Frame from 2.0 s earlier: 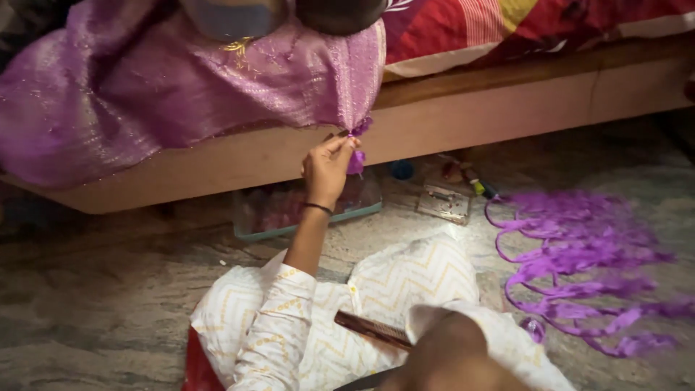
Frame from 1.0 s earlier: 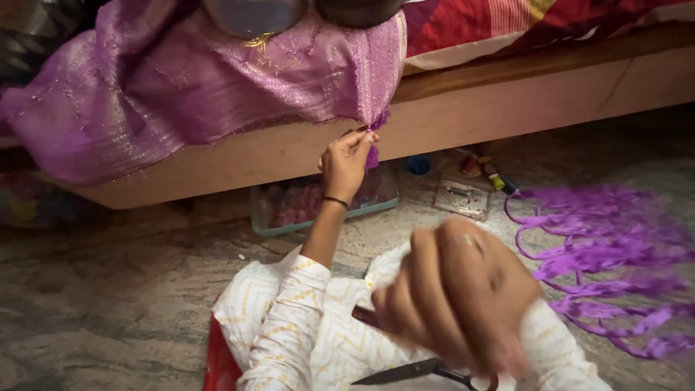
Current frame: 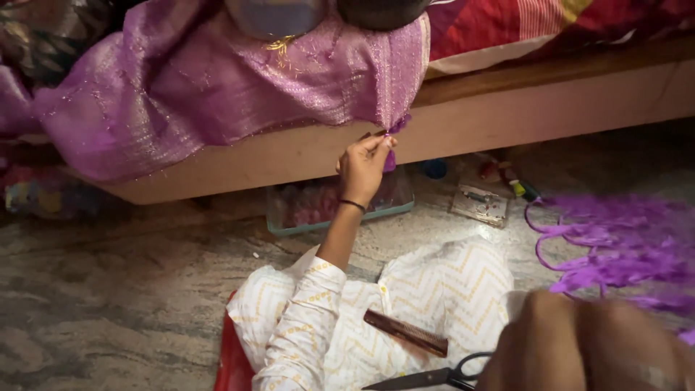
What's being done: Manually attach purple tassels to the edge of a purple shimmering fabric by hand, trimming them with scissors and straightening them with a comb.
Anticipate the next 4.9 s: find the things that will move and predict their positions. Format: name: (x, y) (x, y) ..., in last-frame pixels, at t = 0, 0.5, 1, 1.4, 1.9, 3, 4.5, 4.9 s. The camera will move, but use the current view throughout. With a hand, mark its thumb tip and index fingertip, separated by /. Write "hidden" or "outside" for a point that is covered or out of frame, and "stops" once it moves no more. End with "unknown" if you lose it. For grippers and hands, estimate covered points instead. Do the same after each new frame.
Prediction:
right hand: (506, 210)/(499, 220) (392, 145)/(388, 144) (392, 143)/(394, 139) (403, 140)/(400, 135) (368, 130)/(373, 127) (410, 160)/(393, 149) (370, 136)/(371, 133) (386, 137)/(380, 128)

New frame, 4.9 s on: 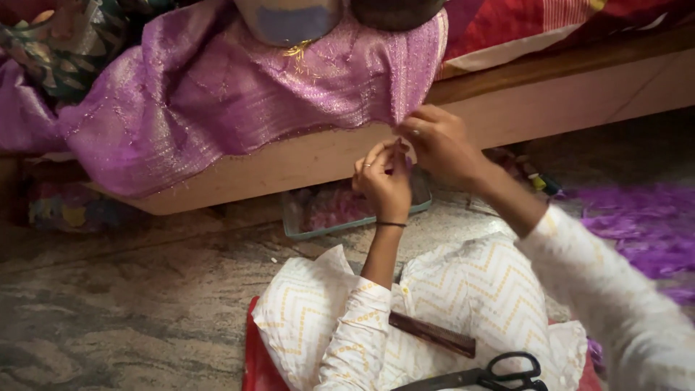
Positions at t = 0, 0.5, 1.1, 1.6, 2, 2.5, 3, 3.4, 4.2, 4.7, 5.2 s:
left hand: (402, 148)/(402, 148) (401, 150)/(407, 151) (421, 149)/(413, 146) (414, 147)/(411, 152) (415, 147)/(411, 154) (413, 147)/(410, 155) (414, 146)/(410, 152) (415, 145)/(411, 152) (413, 148)/(414, 142) (411, 138)/(413, 135) (409, 139)/(405, 137)
right hand: (404, 138)/(398, 129) (409, 153)/(405, 147) (428, 148)/(418, 141) (433, 127)/(434, 123) (433, 132)/(434, 128) (433, 134)/(428, 125) (428, 135)/(425, 129) (422, 135)/(419, 137) (429, 134)/(425, 136) (424, 138)/(423, 136) (420, 140)/(412, 133)

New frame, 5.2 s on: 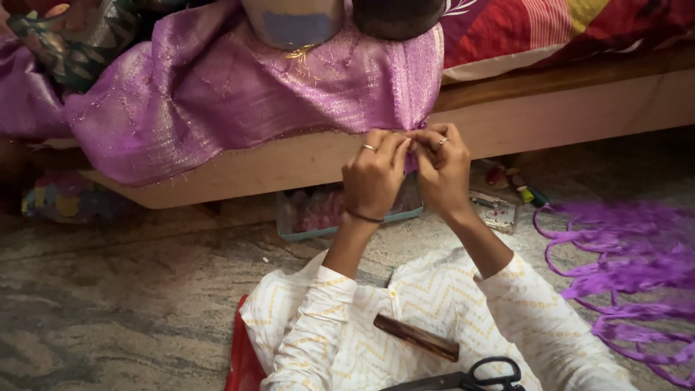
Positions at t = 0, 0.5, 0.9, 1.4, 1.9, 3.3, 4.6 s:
purple tassel thread bundle: (410, 161) (408, 164) (407, 162) (411, 167) (415, 165) (410, 166) (417, 175)
left hand: (406, 141)/(403, 138) (405, 142)/(408, 143) (400, 138)/(397, 140) (412, 146)/(412, 139) (413, 143)/(411, 136) (405, 145)/(400, 145) (395, 141)/(406, 158)
right hand: (418, 142)/(410, 136) (416, 146)/(415, 141) (426, 144)/(427, 146) (426, 148)/(428, 145) (427, 140)/(427, 132) (415, 149)/(415, 146) (429, 147)/(432, 148)

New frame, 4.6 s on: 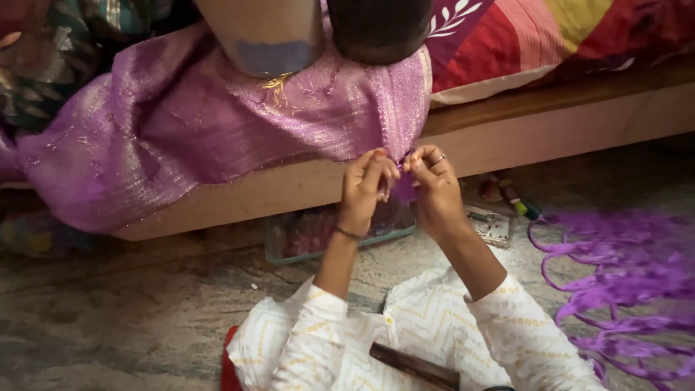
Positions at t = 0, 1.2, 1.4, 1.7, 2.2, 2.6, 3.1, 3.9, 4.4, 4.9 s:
black-handled scissors: (497, 388) outside outside (491, 377) (484, 271) (478, 267) (478, 266) (496, 259) (511, 248) (507, 215)
purple tassel thread bundle: (404, 188) (396, 181) (399, 184) hidden hidden hidden hidden (401, 159) (402, 178) (396, 185)
purple shimmering fabric: (230, 125) (240, 123) (243, 126) (246, 127) (249, 124) (247, 127) (243, 130) (241, 126) (243, 128) (244, 121)
thin gold thread: (397, 163) (390, 168) (390, 168) (389, 170) (387, 175) (389, 178) (388, 178) (373, 170) hidden hidden
left hand: (379, 155)/(391, 171) (380, 177)/(381, 179) (378, 170)/(381, 173) (380, 176)/(383, 179) (378, 182)/(381, 184) (380, 185)/(381, 187) (379, 184)/(379, 186) (373, 171)/(372, 165) (395, 165)/(400, 163) (397, 164)/(405, 165)
right hand: (413, 159)/(417, 159) outside outside outside/(511, 382) (512, 302)/(506, 308) (490, 286)/(494, 299) (481, 287)/(492, 298) (500, 283)/(512, 297) (513, 275)/(527, 287) (510, 255)/(522, 235)

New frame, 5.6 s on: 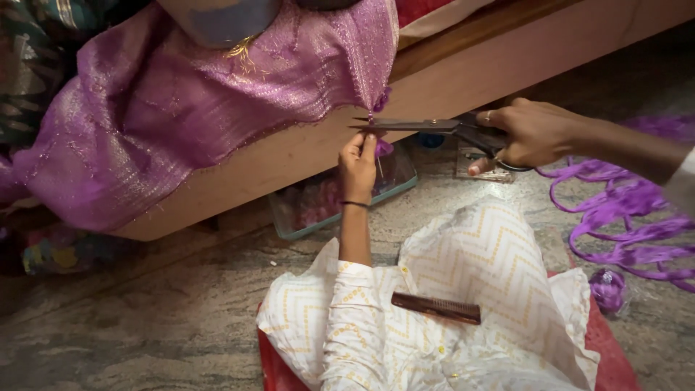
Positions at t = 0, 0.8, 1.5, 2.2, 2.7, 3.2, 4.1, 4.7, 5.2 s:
black-handled scissors: (451, 127) (453, 127) (455, 128) (492, 338) (485, 337) stops
brown comb: (435, 308) (435, 308) (435, 308) (435, 308) (435, 308) (435, 308) (411, 287) (443, 291) (564, 227)
purple tassel thread bundle: (382, 147) (384, 147) (387, 147) (373, 156) (375, 177) (434, 219) (440, 221) (445, 222) (506, 210)
purple shimmering fabric: (212, 103) (215, 103) (215, 106) (274, 76) stops
left hand: (372, 134)/(381, 132) (377, 133)/(382, 130) (380, 133)/(386, 131) (361, 143)/(370, 140) (365, 164)/(373, 162) (336, 166)/(337, 171) (427, 225)/(431, 220) (443, 212)/(449, 208) (506, 204)/(511, 202)
right hand: (473, 176)/(491, 138) (470, 173)/(496, 146) (473, 171)/(501, 152) (534, 352)/(526, 340) (388, 203)/(390, 204) (453, 246)/(456, 250) (428, 277)/(422, 268) (463, 301)/(451, 292) (560, 216)/(551, 222)

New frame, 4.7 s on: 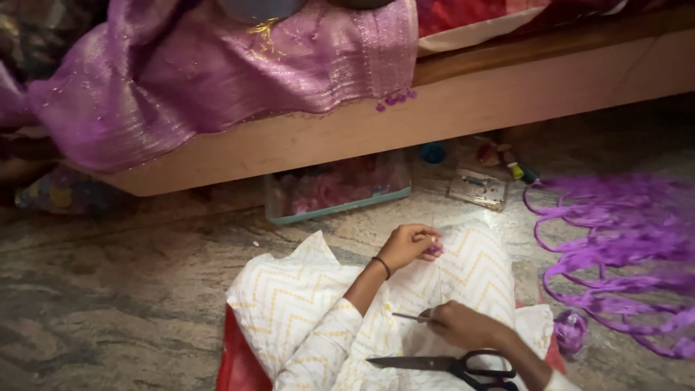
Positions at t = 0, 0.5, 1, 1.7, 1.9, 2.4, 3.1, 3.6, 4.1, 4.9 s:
brown comb: (418, 317) (552, 274) (534, 268) (512, 277) (518, 276) (559, 281) (541, 296) (505, 288) (475, 339) (475, 339)
purple tassel thread bundle: (433, 248) (499, 246) (497, 261) (496, 264) (495, 268) (497, 269) (511, 262) (500, 264) (464, 256) (435, 160)
left hand: (433, 237)/(440, 234) (497, 240)/(503, 239) (489, 272)/(494, 269) (485, 268)/(489, 264) (482, 269)/(486, 265) (485, 272)/(490, 271) (500, 258)/(504, 255) (482, 271)/(484, 266) (462, 246)/(465, 243) (390, 125)/(391, 118)
right hand: (437, 331)/(427, 320) (550, 262)/(540, 266) (519, 275)/(524, 274) (507, 282)/(509, 278) (518, 284)/(519, 279) (545, 275)/(543, 271) (541, 290)/(537, 289) (507, 293)/(511, 292) (474, 289)/(475, 286) (450, 130)/(448, 135)

